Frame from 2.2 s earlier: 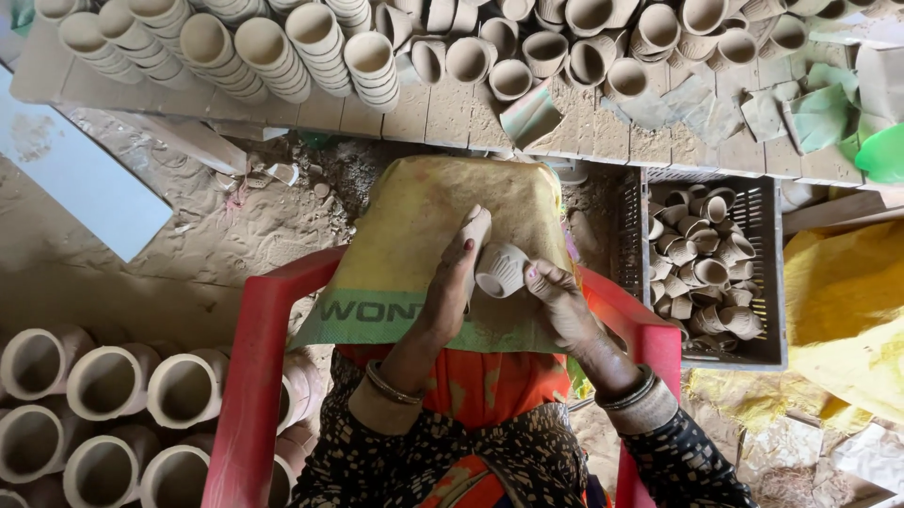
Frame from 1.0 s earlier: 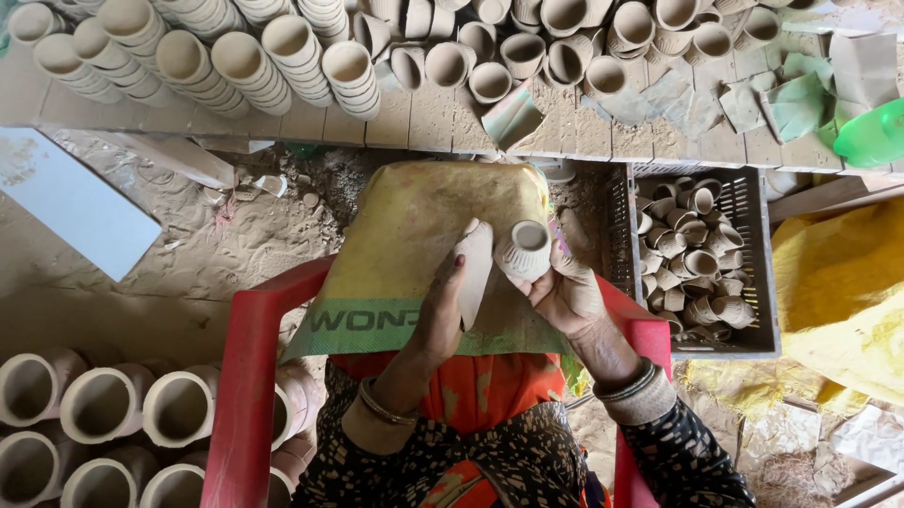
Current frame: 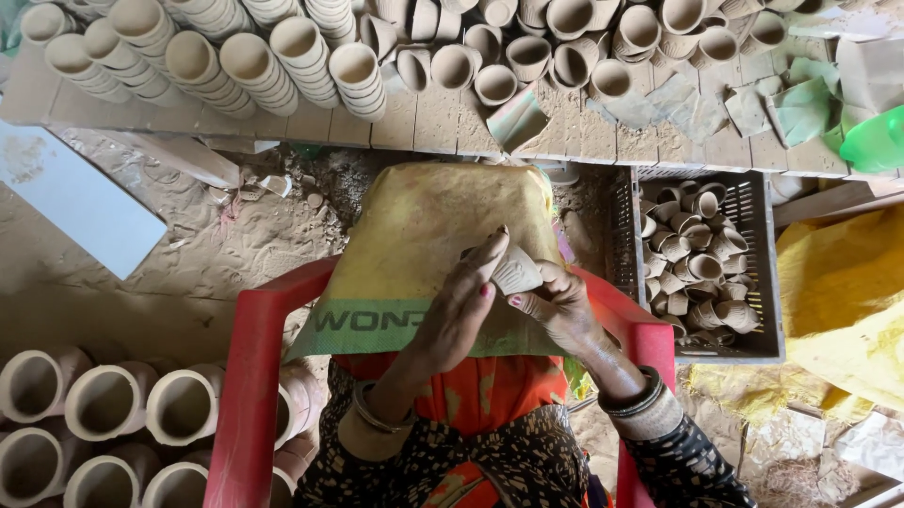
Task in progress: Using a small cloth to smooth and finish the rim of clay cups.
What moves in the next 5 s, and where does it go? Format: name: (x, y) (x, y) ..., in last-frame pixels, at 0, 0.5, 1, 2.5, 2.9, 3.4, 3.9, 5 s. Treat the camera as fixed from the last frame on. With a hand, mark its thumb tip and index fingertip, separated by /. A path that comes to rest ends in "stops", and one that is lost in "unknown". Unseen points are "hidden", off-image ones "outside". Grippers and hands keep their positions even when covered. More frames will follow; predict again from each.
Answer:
small ribbed clay cup: (514, 271) (529, 270) (536, 271) hidden (494, 291) (497, 302) (456, 264) (563, 255)
small dusty sanding cloth: (484, 258) (484, 247) (490, 260) (486, 269) (474, 271) (484, 251) (473, 234) (265, 185)
left hand: (487, 284)/(501, 240) (525, 288)/(521, 238) (524, 295)/(522, 254) (517, 296)/(520, 259) (458, 253)/(488, 251) (489, 269)/(503, 231) (456, 227)/(472, 204) (317, 251)/(267, 149)
right hand: (513, 300)/(511, 278) (531, 287)/(526, 279) (535, 285)/(532, 278) (522, 306)/(513, 288) (509, 320)/(499, 309) (487, 323)/(480, 297) (525, 300)/(530, 278) (568, 286)/(567, 287)

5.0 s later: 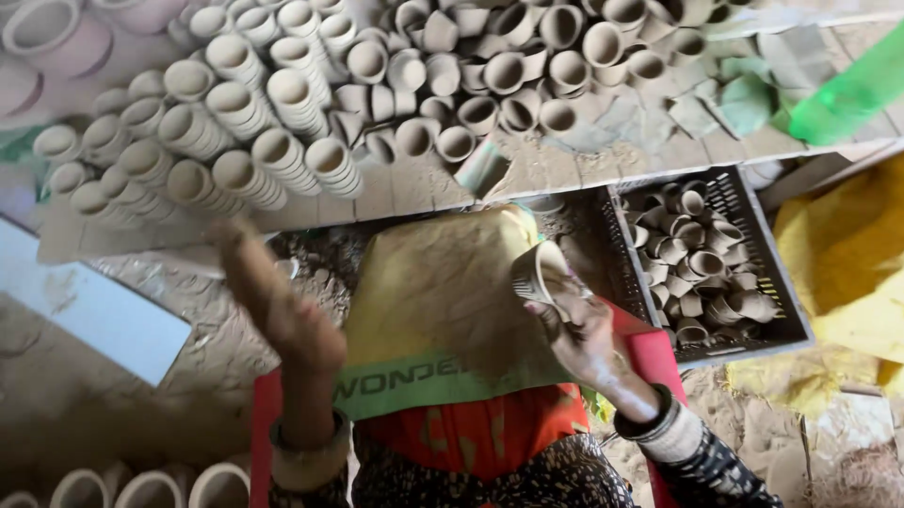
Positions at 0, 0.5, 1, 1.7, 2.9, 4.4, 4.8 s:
small ribbed clay cup: (538, 274) (534, 274) (484, 331) (494, 334) (509, 305) (463, 346) (513, 319)
small dusty sanding cloth: (247, 254) (327, 236) (491, 298) (476, 298) (472, 305) (475, 315) (488, 304)
left hand: (295, 301)/(247, 225) (358, 254)/(318, 201) (465, 290)/(493, 262) (470, 305)/(483, 273) (510, 345)/(502, 291) (467, 301)/(487, 288) (500, 335)/(493, 284)
right hand: (548, 302)/(548, 303) (531, 302)/(534, 301) (495, 354)/(474, 334) (490, 365)/(485, 323) (499, 352)/(499, 332) (478, 375)/(463, 354) (507, 346)/(497, 320)

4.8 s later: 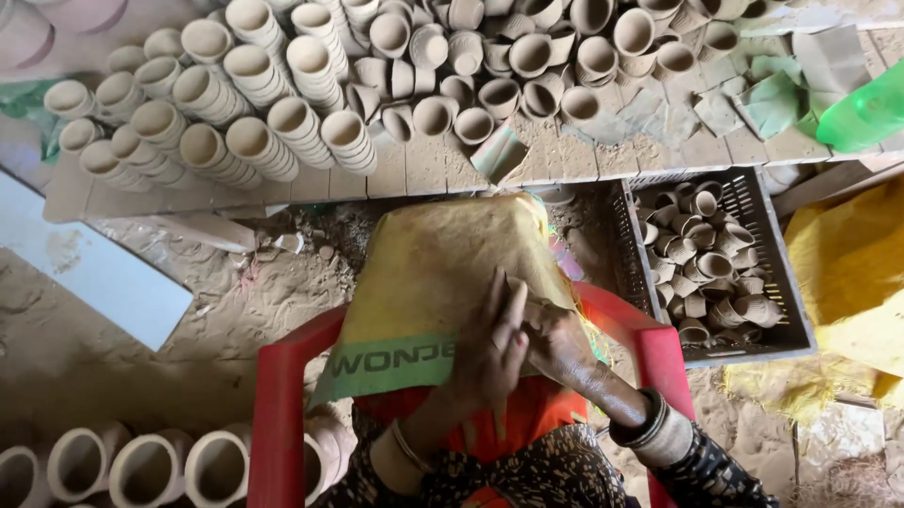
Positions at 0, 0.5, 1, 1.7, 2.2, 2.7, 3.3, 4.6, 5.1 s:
small ribbed clay cup: (528, 316) (494, 342) (508, 339) (499, 299) (519, 287) (556, 293) (573, 294) (711, 105) (773, 59)
small dusty sanding cloth: (508, 302) (509, 310) (509, 296) (468, 281) (449, 291) (457, 291) (453, 290) hidden hidden
left hand: (521, 334)/(513, 281) (478, 293)/(515, 281) (485, 284)/(516, 270) (457, 285)/(476, 249) (420, 286)/(442, 247) (423, 280)/(433, 245) (405, 299)/(404, 266) unknown
right hand: (522, 343)/(512, 317) (503, 373)/(485, 364) (514, 361)/(505, 347) (514, 327)/(508, 313) (553, 278)/(532, 274) (586, 267)/(534, 263) (574, 249)/(537, 275) (710, 128)/(704, 129) (775, 81)/(772, 90)

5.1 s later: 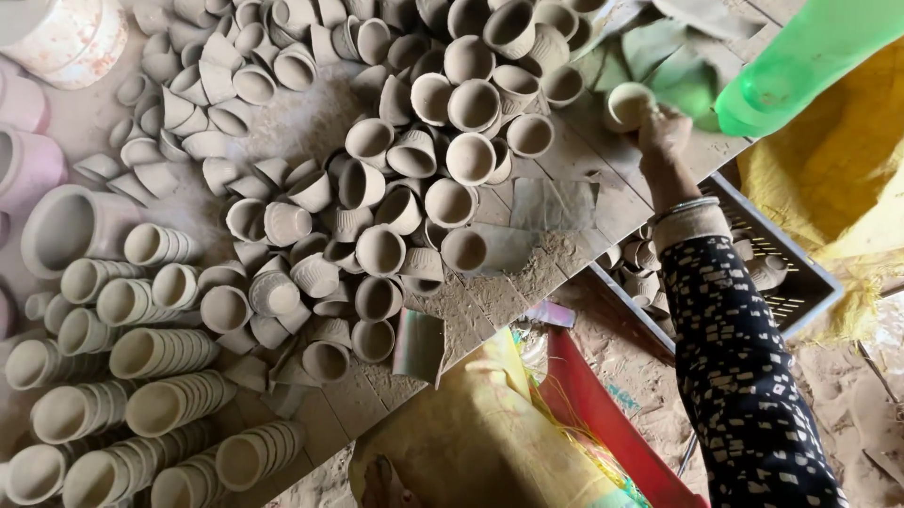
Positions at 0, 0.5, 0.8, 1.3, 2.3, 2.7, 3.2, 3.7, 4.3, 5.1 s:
small ribbed clay cup: (629, 107) (610, 154) stops
small ribbed clay cup: (325, 360) (325, 360) (325, 360) (325, 360) (467, 465) (501, 455) (489, 490) outside outside hidden
right hand: (641, 102)/(642, 107) (631, 144)/(629, 147) (596, 179)/(592, 176) (380, 359)/(366, 351) (501, 436)/(471, 435) (549, 432)/(514, 431) (536, 460)/(506, 459) (534, 498)/(495, 501) (547, 500)/outside outside

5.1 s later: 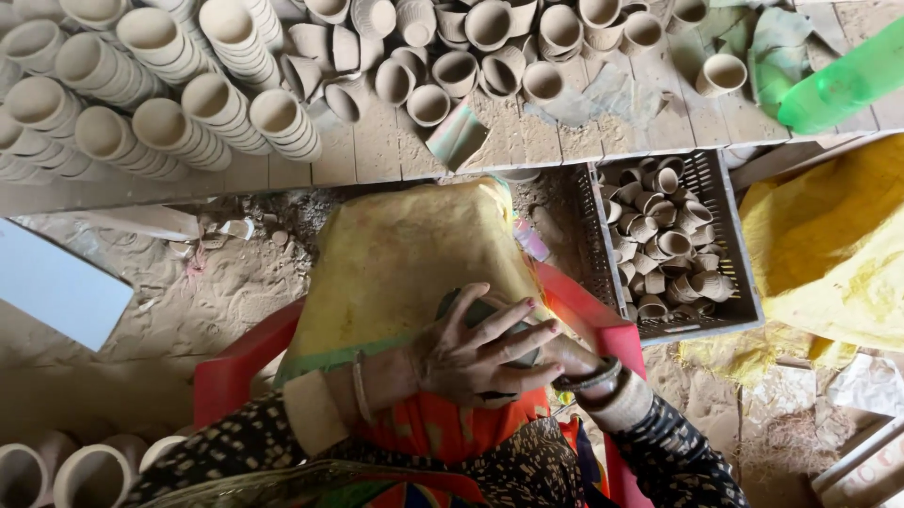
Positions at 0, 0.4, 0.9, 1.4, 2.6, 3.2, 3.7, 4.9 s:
small ribbed clay cup: hidden hidden hidden hidden hidden (480, 317) (482, 319) (533, 296)
small dusty sanding cloth: (477, 322) (472, 264) (491, 266) (483, 310) (472, 321) (455, 272) (465, 267) (421, 276)
left hand: (534, 391)/(558, 364) (502, 292)/(503, 259) (500, 279)/(510, 257) (541, 358)/(543, 344) (464, 256)/(467, 232) (461, 274)/(468, 250) (473, 272)/(479, 252) (385, 255)/(406, 239)
right hand: (527, 311)/(504, 309) (503, 292)/(498, 284) (498, 296)/(500, 279) (488, 286)/(501, 274) (465, 320)/(472, 310) (470, 324)/(470, 307) (476, 313)/(474, 301) (519, 300)/(515, 274)

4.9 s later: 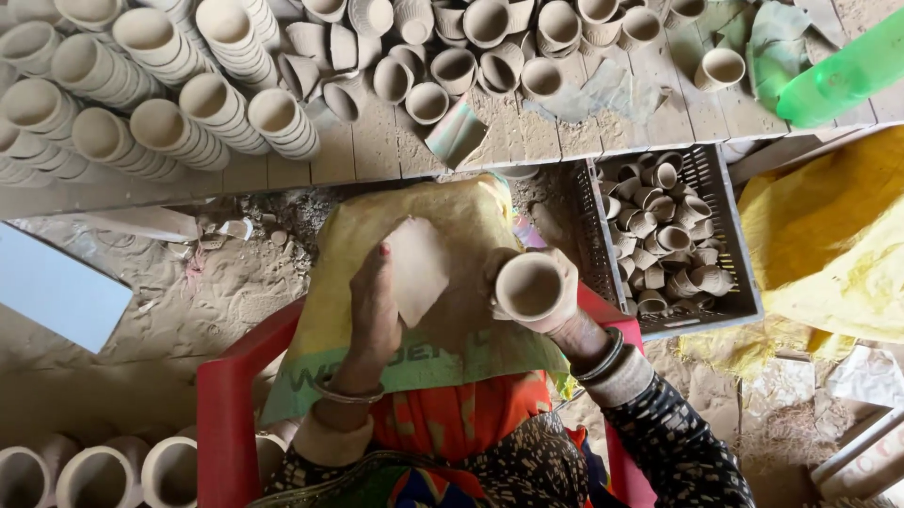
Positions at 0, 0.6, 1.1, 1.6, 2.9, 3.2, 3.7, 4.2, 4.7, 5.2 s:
small ribbed clay cup: (530, 286) (516, 270) (513, 282) (502, 269) (557, 283) (541, 263) (514, 267) (510, 293) (498, 275) (482, 295)
small dusty sanding cloth: (418, 268) (418, 276) (458, 288) (451, 260) (402, 310) (407, 319) (418, 291) (484, 311) (480, 290) (437, 283)
left hand: (381, 248)/(402, 232) (416, 296)/(424, 255) (503, 314)/(513, 288) (487, 293)/(499, 270) (377, 296)/(395, 274) (393, 309)/(406, 285) (424, 298)/(425, 260) (520, 333)/(527, 307) (515, 313)/(515, 278) (479, 323)/(492, 298)
right hand: (516, 290)/(512, 265) (547, 238)/(498, 244) (523, 257)/(497, 262) (513, 249)/(499, 243) (566, 237)/(528, 272) (518, 262)/(502, 250) (540, 228)/(500, 246) (510, 272)/(499, 261) (508, 254)/(490, 246) (501, 256)/(477, 277)

